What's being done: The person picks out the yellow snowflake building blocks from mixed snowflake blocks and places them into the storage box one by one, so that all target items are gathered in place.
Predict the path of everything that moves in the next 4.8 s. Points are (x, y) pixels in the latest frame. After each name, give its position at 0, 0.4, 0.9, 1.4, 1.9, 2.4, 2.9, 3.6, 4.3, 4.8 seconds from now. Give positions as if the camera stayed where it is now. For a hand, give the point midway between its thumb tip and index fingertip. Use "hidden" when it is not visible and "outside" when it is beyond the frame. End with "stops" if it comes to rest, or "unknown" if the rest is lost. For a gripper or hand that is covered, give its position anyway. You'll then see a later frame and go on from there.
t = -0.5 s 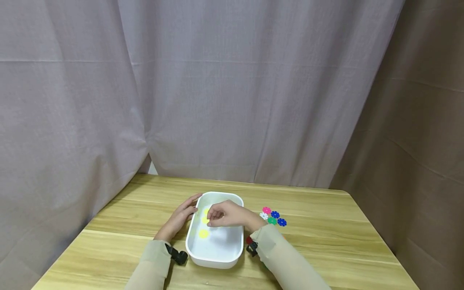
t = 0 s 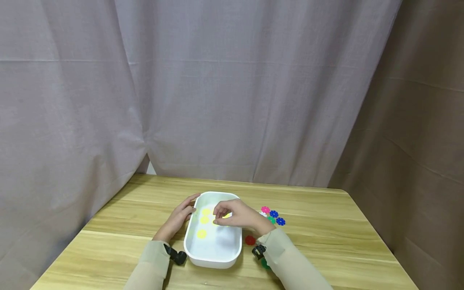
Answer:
right hand: (223, 219) (226, 219) (238, 216) (261, 221) (277, 243) (274, 250) (274, 251) (275, 251) (276, 253) (278, 254)

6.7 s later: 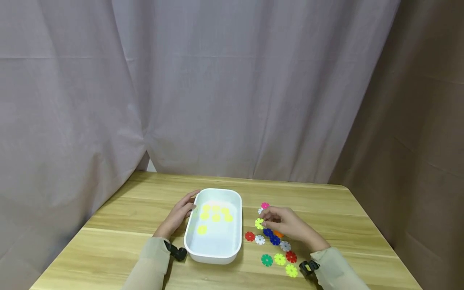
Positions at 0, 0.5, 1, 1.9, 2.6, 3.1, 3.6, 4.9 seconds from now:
yellow snowflake block: (260, 224) (251, 218) (242, 214) (216, 225) stops
right hand: (268, 220) (260, 215) (250, 212) (225, 220) (225, 220) (225, 216) (227, 215) (240, 212)

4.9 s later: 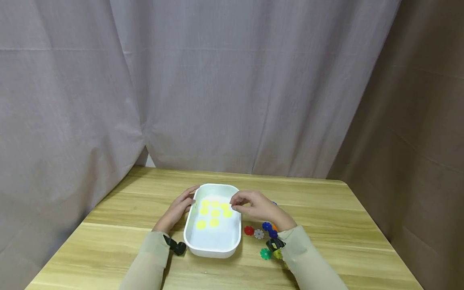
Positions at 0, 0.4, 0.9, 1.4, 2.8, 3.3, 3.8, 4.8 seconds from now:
yellow snowflake block: (278, 254) (278, 254) (278, 254) (280, 253) (276, 249) (275, 247) (277, 247) (273, 237)
right hand: (240, 207) (255, 207) (273, 221) (280, 247) (283, 249) (282, 247) (284, 247) (279, 232)

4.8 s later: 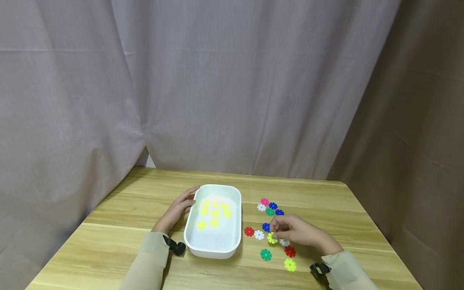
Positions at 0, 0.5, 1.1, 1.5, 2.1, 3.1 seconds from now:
yellow snowflake block: (273, 238) (263, 229) (254, 221) (248, 212) (227, 214) (228, 223)
right hand: (279, 233) (270, 224) (262, 217) (257, 209) (234, 212) (232, 218)

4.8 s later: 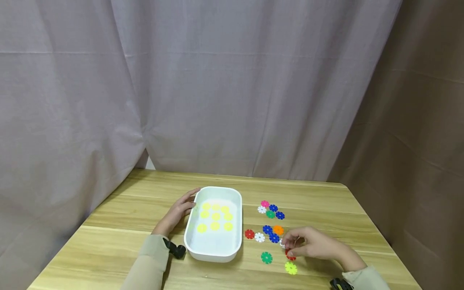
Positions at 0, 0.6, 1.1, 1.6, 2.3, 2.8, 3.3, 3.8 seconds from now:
yellow snowflake block: (291, 268) (291, 268) (289, 267) (289, 266) (287, 265) (270, 249) (225, 225) (203, 237)
right hand: (293, 248) (298, 265) (297, 266) (296, 265) (295, 261) (278, 244) (233, 222) (212, 232)

